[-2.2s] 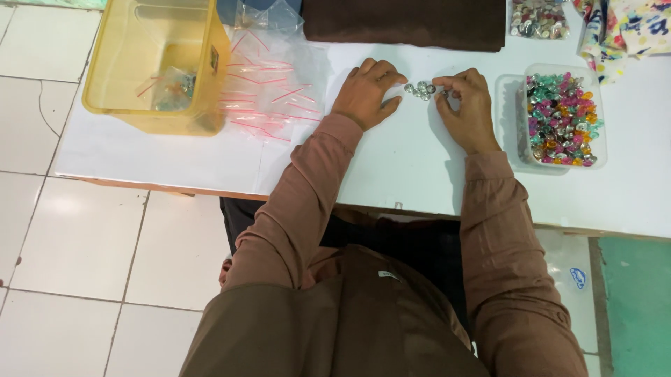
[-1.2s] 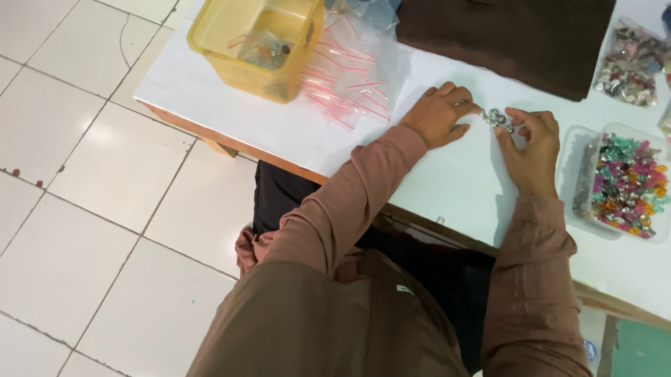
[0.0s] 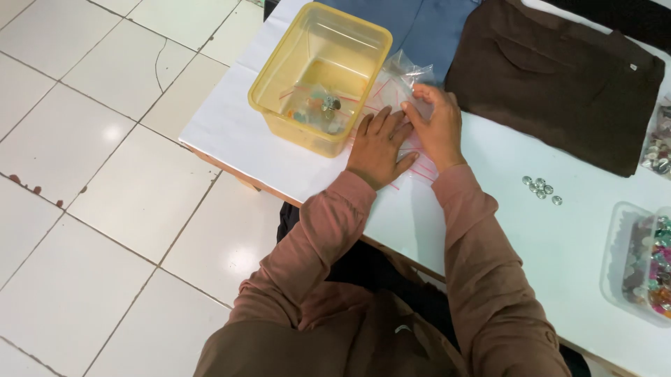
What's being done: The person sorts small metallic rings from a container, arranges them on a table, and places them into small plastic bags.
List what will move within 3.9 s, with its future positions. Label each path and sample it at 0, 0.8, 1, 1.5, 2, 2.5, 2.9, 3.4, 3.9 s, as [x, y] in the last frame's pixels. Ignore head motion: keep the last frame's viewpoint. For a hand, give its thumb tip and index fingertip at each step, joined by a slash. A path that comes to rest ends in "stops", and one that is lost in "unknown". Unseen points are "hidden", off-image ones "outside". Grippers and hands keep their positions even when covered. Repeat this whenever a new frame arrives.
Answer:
small clear zip bag: [417, 105] [537, 164] [550, 162] [552, 170] [547, 173] [535, 172] [519, 175] [517, 175] [526, 174]
left hand: [417, 156]/[412, 126] [506, 168]/[510, 119] [557, 171]/[569, 140] [553, 166]/[556, 163] [543, 170]/[542, 165] [520, 182]/[521, 168] [510, 194]/[537, 167] [513, 177]/[523, 168] [535, 187]/[546, 163]
right hand: [403, 106]/[413, 90] [561, 166]/[557, 162] [575, 168]/[570, 164] [572, 167]/[571, 161] [559, 174]/[565, 167] [540, 180]/[546, 175] [533, 183]/[531, 184] [521, 182]/[521, 179] [552, 180]/[547, 168]

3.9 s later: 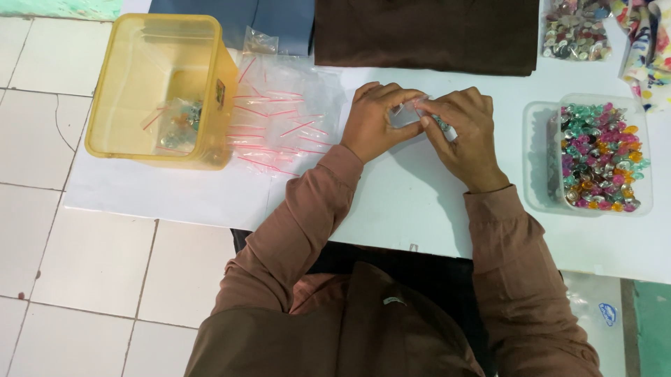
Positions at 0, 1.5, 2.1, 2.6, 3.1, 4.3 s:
right hand: [425, 115]/[417, 105] [441, 119]/[435, 116] [437, 123]/[430, 122] [448, 115]/[438, 110] [428, 109]/[423, 99] [454, 99]/[450, 89]

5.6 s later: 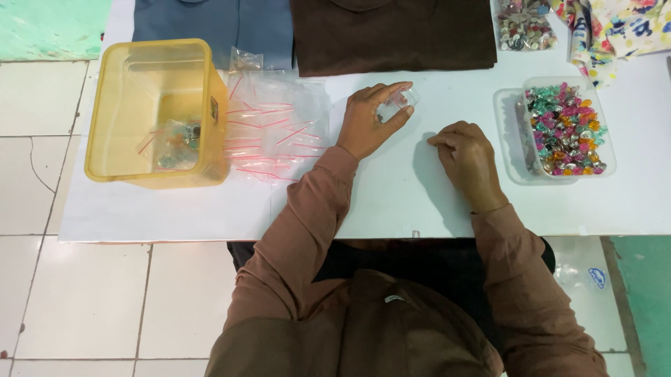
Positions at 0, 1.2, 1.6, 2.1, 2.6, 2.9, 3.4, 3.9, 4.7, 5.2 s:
small clear zip bag: [394, 106] [391, 104] [394, 104] [394, 103] [395, 101] [421, 72] [389, 63] [394, 61] [397, 106] [397, 111]
bunch of small silver rings: hidden [383, 121] [391, 119] [392, 115] [392, 117] [409, 93] [398, 85] [402, 86] [401, 87] [400, 115]
left hand: [410, 110]/[411, 85] [390, 74]/[408, 86] [399, 87]/[399, 82] [399, 86]/[399, 83] [388, 83]/[392, 73] [401, 94]/[398, 76] [389, 92]/[392, 72] [399, 93]/[392, 68] [395, 91]/[398, 74] [396, 90]/[399, 80]
right hand: [442, 142]/[434, 142] [397, 93]/[405, 68] [400, 92]/[399, 88] [403, 91]/[401, 90] [404, 91]/[399, 94] [432, 70]/[427, 72] [422, 79]/[422, 67] [409, 86]/[411, 85] [414, 85]/[417, 75] [408, 90]/[410, 83]

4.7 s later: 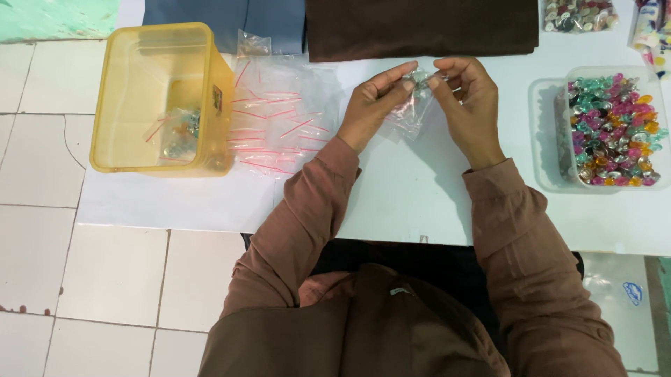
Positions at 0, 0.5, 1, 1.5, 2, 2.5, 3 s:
small clear zip bag: [412, 103] [411, 108] [423, 79] [408, 84] [416, 96] stops
bunch of small silver rings: [418, 81] [414, 113] [420, 87] [409, 83] [415, 102] [411, 117] [410, 119]
left hand: [411, 85]/[416, 64] [411, 85]/[416, 72] [415, 101]/[412, 70] [404, 87]/[390, 47] [410, 83]/[414, 74] [407, 82]/[411, 82] [403, 79]/[407, 63]
right hand: [433, 79]/[437, 67] [426, 84]/[428, 76] [420, 90]/[425, 85] [450, 89]/[427, 75] [430, 80]/[429, 79] [428, 80]/[426, 84] [427, 84]/[422, 83]

